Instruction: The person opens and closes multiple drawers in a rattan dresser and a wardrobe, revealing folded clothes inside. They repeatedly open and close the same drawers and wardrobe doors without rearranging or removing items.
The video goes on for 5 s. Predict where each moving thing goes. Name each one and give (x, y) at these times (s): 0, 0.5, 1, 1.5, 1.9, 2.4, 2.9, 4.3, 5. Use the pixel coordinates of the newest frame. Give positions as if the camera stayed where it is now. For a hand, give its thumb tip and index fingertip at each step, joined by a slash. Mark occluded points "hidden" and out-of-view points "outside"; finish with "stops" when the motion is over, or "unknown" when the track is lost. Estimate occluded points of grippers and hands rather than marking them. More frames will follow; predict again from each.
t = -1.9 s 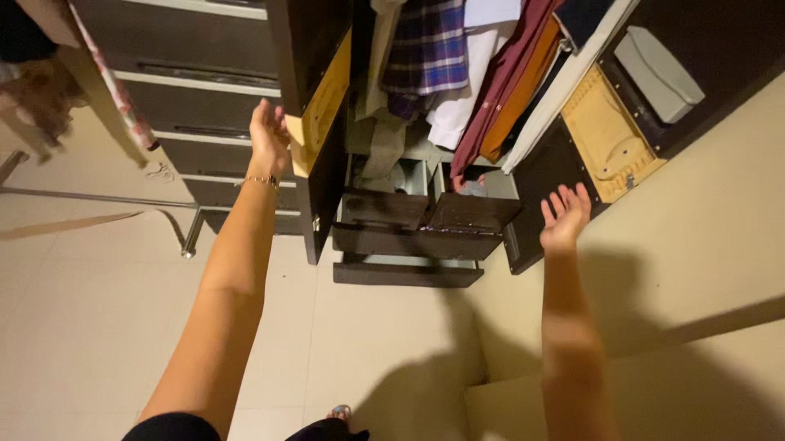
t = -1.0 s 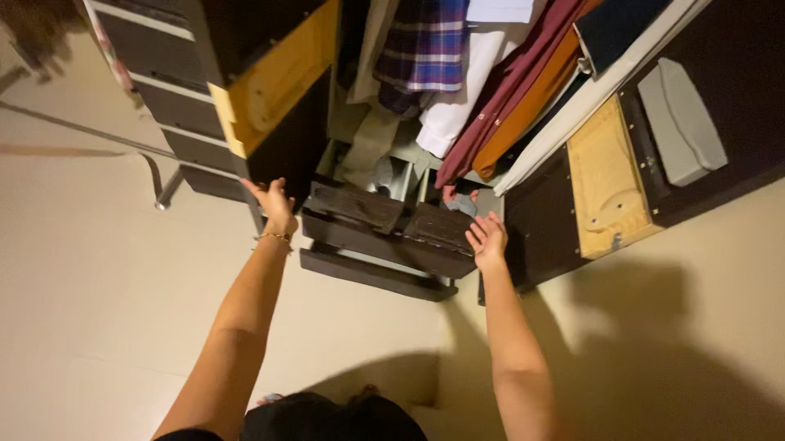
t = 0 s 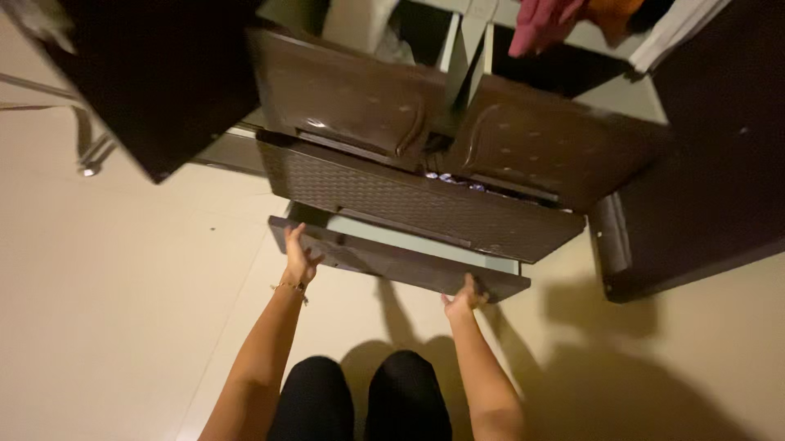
small brown drawer: (347, 98) (347, 98) (343, 117) (350, 110) (350, 86) (350, 91) (353, 87) (341, 102) (359, 101)
small brown drawer: (558, 141) (558, 141) (537, 166) (541, 164) (553, 108) (547, 100) (565, 113) (557, 111) (566, 116)
wide empty brown drawer: (395, 260) (390, 255) (404, 281) stops
left hand: (303, 227)/(289, 226) (314, 228)/(307, 224) (382, 145)/(326, 107) (367, 121)/(300, 104) (345, 105)/(314, 118) (343, 112)/(313, 126) (350, 107)/(324, 121) (471, 145)/(508, 96) (373, 103)/(335, 78)
right hand: (471, 270)/(473, 275) (460, 270)/(474, 275) (491, 171)/(557, 168) (514, 173)/(569, 186) (524, 125)/(567, 150) (522, 120)/(561, 146) (534, 105)/(586, 99) (533, 131)/(538, 96) (433, 53)/(415, 34)

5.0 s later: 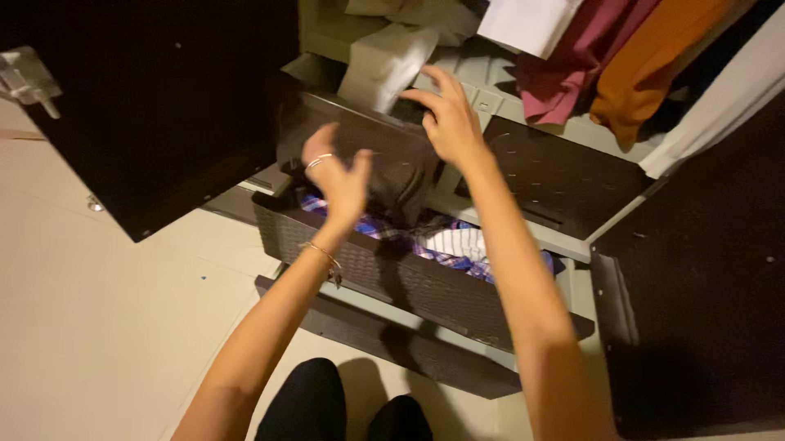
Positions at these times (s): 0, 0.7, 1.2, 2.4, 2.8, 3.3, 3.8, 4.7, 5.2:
small brown drawer: (356, 153) (348, 153) (353, 148) (393, 135) stops
wide woven brown drawer with clothes: (411, 279) (411, 279) (411, 279) (411, 279) (414, 303) (424, 277) (425, 271) (422, 264) (433, 250)
beige long-sleeved garment: (386, 64) (370, 43) (367, 27) hidden hidden hidden hidden hidden hidden
left hand: (367, 154)/(334, 127) (328, 161)/(286, 166) (335, 160)/(291, 166) (377, 248)/(369, 215) (377, 295)/(372, 257) (369, 259)/(319, 213) (371, 251)/(314, 207) (362, 260)/(328, 206) (376, 239)/(312, 212)
right hand: (425, 114)/(410, 96) (412, 63)/(399, 50) (404, 49)/(395, 41) (439, 246)/(443, 223) (447, 308)/(455, 277) (495, 308)/(539, 278) (487, 299)/(537, 272) (461, 299)/(518, 282) (479, 282)/(541, 302)

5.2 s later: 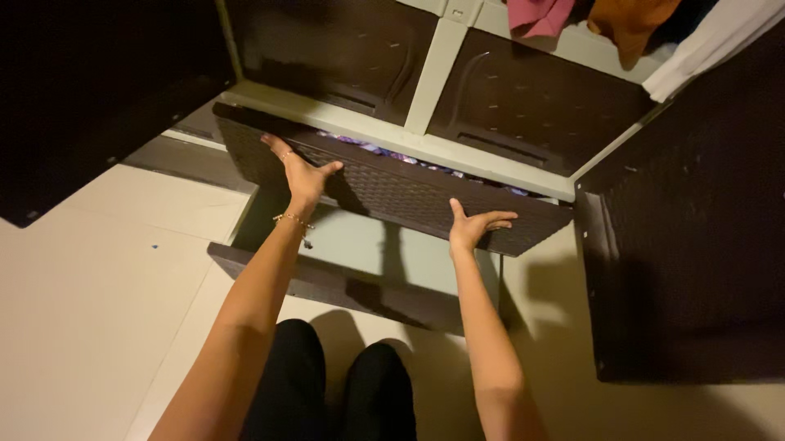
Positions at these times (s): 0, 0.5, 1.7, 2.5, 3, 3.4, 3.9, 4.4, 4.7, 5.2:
dark wardrobe door with yellow band: (98, 80) (98, 80) (98, 80) (98, 80) (98, 80) (98, 80) (98, 80) outside outside outside
dark wardrobe door with yellow band and lock: (693, 233) (693, 233) (693, 233) (693, 233) (693, 233) (693, 233) (693, 233) (693, 233) outside outside
wide woven brown drawer with clothes: (386, 186) (398, 196) (342, 198) stops
wide empty brown drawer: (362, 292) (362, 292) (342, 254) (345, 231) (439, 252) stops
left hand: (341, 164)/(265, 138) (333, 177)/(275, 142) (260, 214)/(262, 221) (258, 192)/(278, 195) (245, 167)/(254, 160) (191, 146)/(207, 131) unknown
right hand: (453, 202)/(515, 218) (457, 204)/(515, 216) (451, 283)/(433, 276) (452, 264)/(437, 263) (436, 272)/(427, 264) (433, 222)/(422, 201) (628, 62)/(643, 4) unknown

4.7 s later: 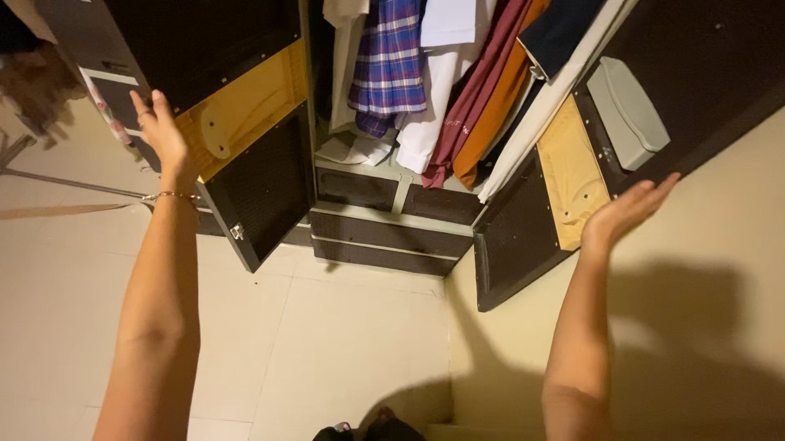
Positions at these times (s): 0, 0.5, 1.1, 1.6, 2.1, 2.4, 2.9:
dark wardrobe door with yellow band: (239, 108) (292, 122) (347, 110) (369, 107) (361, 107) (359, 109) (383, 98)
dark wardrobe door with yellow band and lock: (583, 169) (539, 156) (529, 127) (528, 137) (520, 149) (514, 151) (524, 137)
left hand: (155, 92)/(130, 89) (289, 121)/(268, 107) (395, 143)/(360, 112) (439, 146)/(402, 109) (431, 132)/(403, 100) (425, 135)/(398, 102) (422, 140)/(396, 102)
right hand: (654, 185)/(680, 177) (531, 164)/(577, 142) (480, 151)/(497, 137) (465, 147)/(483, 133) (459, 149)/(474, 139) (456, 149)/(470, 141) (450, 157)/(478, 136)

